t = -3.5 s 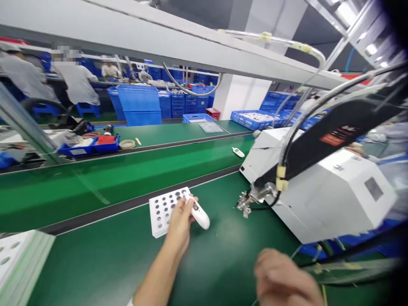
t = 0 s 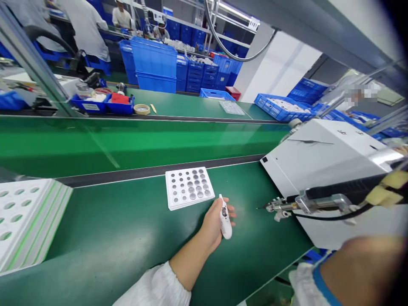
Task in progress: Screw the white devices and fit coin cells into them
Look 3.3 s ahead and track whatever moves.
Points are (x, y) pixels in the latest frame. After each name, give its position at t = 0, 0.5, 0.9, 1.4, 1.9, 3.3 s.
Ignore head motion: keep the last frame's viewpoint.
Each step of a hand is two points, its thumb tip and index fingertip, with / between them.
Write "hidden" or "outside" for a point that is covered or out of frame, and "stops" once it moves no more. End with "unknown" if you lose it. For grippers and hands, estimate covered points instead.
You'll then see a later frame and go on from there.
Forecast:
white handheld device: (225, 218) (224, 221) (223, 223) (224, 218) (224, 218) (152, 150)
silver coin cell: hidden (194, 183) (204, 186) (226, 213) (225, 211) hidden
left hand: (222, 198)/(228, 201) (225, 201)/(228, 200) (224, 198)/(227, 198) (222, 195)/(228, 200) (224, 197)/(230, 201) (156, 161)/(156, 148)

